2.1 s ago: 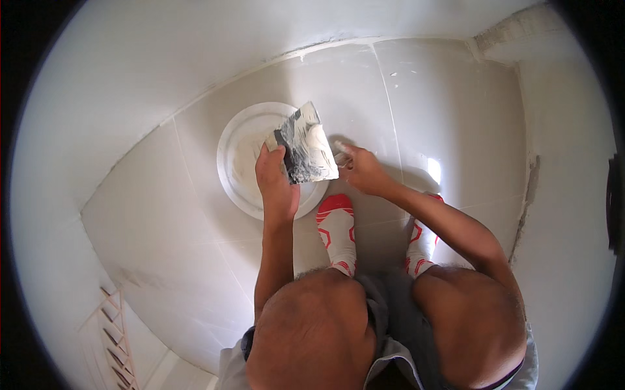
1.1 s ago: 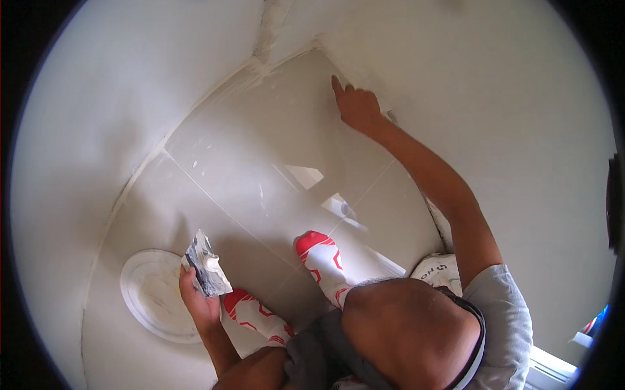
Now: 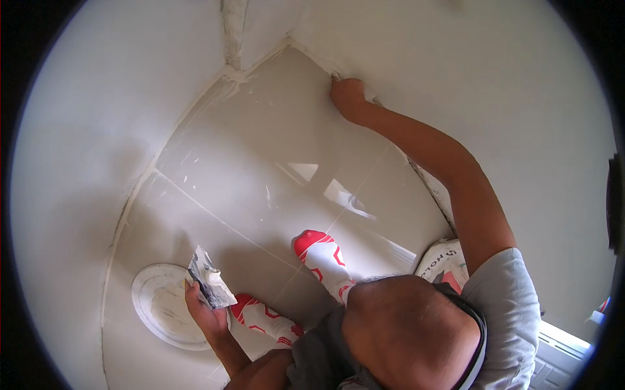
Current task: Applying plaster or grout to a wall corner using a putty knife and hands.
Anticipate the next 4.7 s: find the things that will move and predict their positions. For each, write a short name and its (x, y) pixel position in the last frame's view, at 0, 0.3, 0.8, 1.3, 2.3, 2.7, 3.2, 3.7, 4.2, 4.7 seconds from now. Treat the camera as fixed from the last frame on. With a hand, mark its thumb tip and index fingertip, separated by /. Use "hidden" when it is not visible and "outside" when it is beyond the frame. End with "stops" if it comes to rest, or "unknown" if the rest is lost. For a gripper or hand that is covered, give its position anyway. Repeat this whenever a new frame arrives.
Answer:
plaster-covered putty knife: (209, 280) (236, 266) (252, 254) (220, 263) (218, 267) (219, 264) (240, 259) (253, 255) (227, 260) (225, 262)
left hand: (192, 286)/(193, 270) (212, 270)/(215, 254) (228, 255)/(232, 241) (206, 265)/(210, 253) (204, 270)/(211, 253) (203, 269)/(210, 252) (224, 257)/(232, 248) (231, 255)/(236, 241) (215, 262)/(218, 243) (212, 266)/(215, 249)
right hand: (338, 90)/(332, 73) (300, 176)/(276, 159) (298, 245)/(263, 246) (309, 77)/(298, 57) (298, 57)/(292, 42) (337, 88)/(328, 69) (289, 248)/(244, 224) (299, 242)/(263, 230) (314, 182)/(294, 160) (328, 85)/(323, 68)

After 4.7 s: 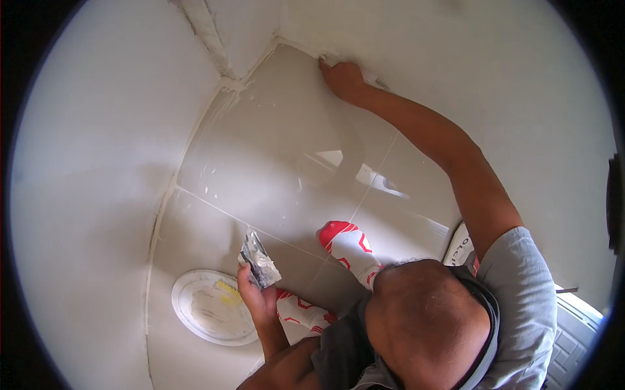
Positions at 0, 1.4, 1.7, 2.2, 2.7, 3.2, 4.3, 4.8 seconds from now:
plaster-covered putty knife: (258, 261) (257, 260) (286, 249) (277, 253) (269, 261) (272, 264) (308, 241) (306, 251)
left hand: (245, 266)/(248, 250) (243, 266)/(247, 250) (266, 253)/(274, 247) (259, 254)/(268, 247) (254, 262)/(261, 248) (256, 264)/(262, 251) (287, 245)/(296, 229) (286, 253)/(290, 237)
right hand: (331, 77)/(322, 61) (387, 116)/(380, 101) (348, 233)/(307, 202) (350, 154)/(320, 144) (314, 51)/(293, 41) (337, 66)/(337, 57) (347, 249)/(308, 229) (342, 234)/(311, 232)

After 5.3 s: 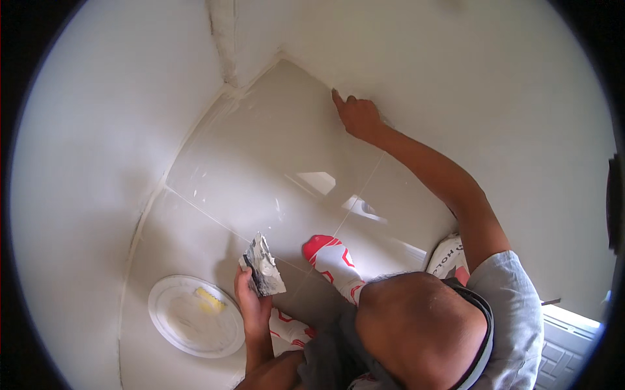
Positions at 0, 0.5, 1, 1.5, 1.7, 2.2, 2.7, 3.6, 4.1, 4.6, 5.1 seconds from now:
plaster-covered putty knife: (263, 268) (259, 269) (256, 271) (257, 269) (261, 266) (236, 270) (235, 276) (237, 277) (237, 276) (241, 272) (251, 267)
left hand: (246, 270)/(251, 252) (246, 272)/(249, 254) (244, 273)/(247, 256) (244, 271)/(249, 255) (243, 267)/(252, 256) (226, 270)/(232, 270) (227, 277)/(232, 276) (225, 278)/(233, 275) (225, 278)/(231, 274) (231, 274)/(237, 275) (235, 272)/(238, 256)
right hand: (350, 118)/(334, 93) (357, 118)/(346, 99) (344, 108)/(332, 90) (389, 156)/(381, 140) (362, 210)/(338, 182) (328, 207)/(300, 180) (274, 86)/(276, 66) (263, 78)/(273, 62) (222, 129)/(229, 111) (277, 265)/(243, 266) (287, 241)/(258, 240)

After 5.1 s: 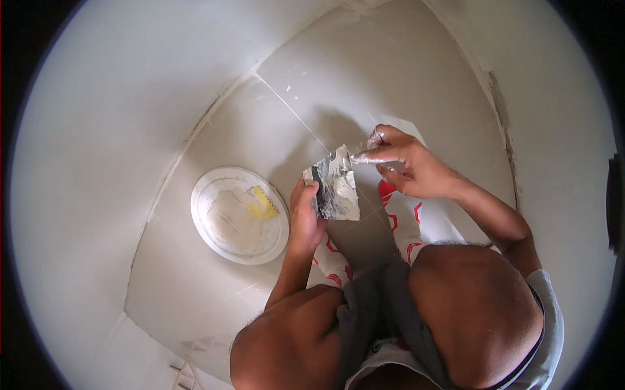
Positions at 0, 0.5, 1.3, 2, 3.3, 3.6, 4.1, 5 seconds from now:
plaster-covered putty knife: (334, 185) (322, 187) (317, 191) (313, 192) (343, 181) (365, 182) (334, 184) (325, 187)
left hand: (314, 184)/(323, 169) (308, 187)/(316, 172) (303, 192)/(310, 175) (300, 190)/(308, 175) (326, 176)/(338, 169) (343, 175)/(354, 176) (316, 178)/(330, 167) (304, 183)/(317, 172)
right hand: (389, 173)/(362, 159) (405, 114)/(390, 86) (422, 19)/(417, 2) (442, 49)/(435, 30) (445, 175)/(434, 141) (414, 202)/(392, 179) (471, 73)/(454, 45) (490, 101)/(477, 70)

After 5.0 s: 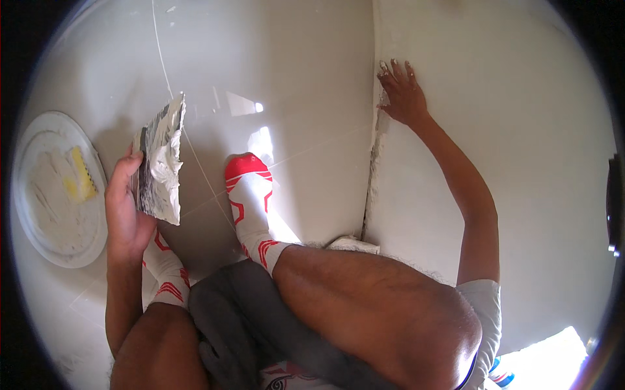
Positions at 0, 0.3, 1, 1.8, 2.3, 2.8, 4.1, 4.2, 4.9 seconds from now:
plaster-covered putty knife: (160, 161) (157, 166) (186, 165) (133, 152) (147, 155) (175, 159) (167, 163) (172, 163) (209, 174)
left hand: (132, 150)/(154, 135) (130, 155)/(152, 137) (171, 158)/(185, 152) (122, 152)/(129, 153) (134, 152)/(142, 150) (163, 149)/(171, 158) (148, 148)/(161, 151) (152, 148)/(167, 149) (187, 159)/(201, 142)
right hand: (380, 105)/(382, 74) (379, 137)/(381, 109) (260, 195)/(237, 157) (353, 74)/(362, 54) (338, 149)/(344, 123) (261, 195)/(245, 160) (354, 170)/(361, 152) (349, 180)/(354, 159) (283, 204)/(269, 170)

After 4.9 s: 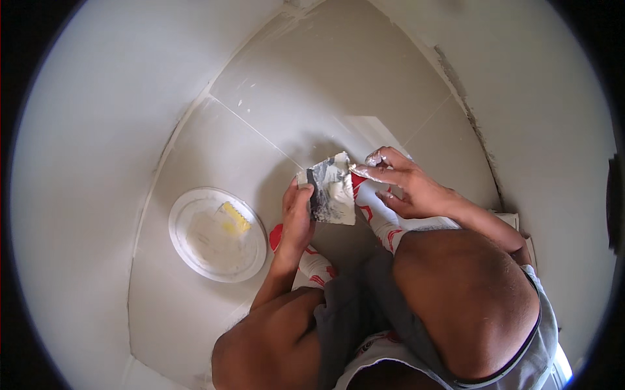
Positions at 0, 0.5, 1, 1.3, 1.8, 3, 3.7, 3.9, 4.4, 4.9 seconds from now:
plaster-covered putty knife: (329, 190) (312, 186) (311, 188) (310, 190) (310, 190) hidden (308, 189) (307, 190) (306, 191) (317, 190)
left hand: (309, 186)/(317, 172) (296, 187)/(304, 173) stops
right hand: (386, 195)/(360, 174) (421, 151)/(411, 125) (442, 89)/(435, 68) (445, 103)/(441, 84) (439, 87)/(433, 68) (448, 107)/(444, 84) (443, 101)/(437, 81) (441, 97)/(435, 76) (463, 136)/(458, 117) (409, 181)/(394, 148)

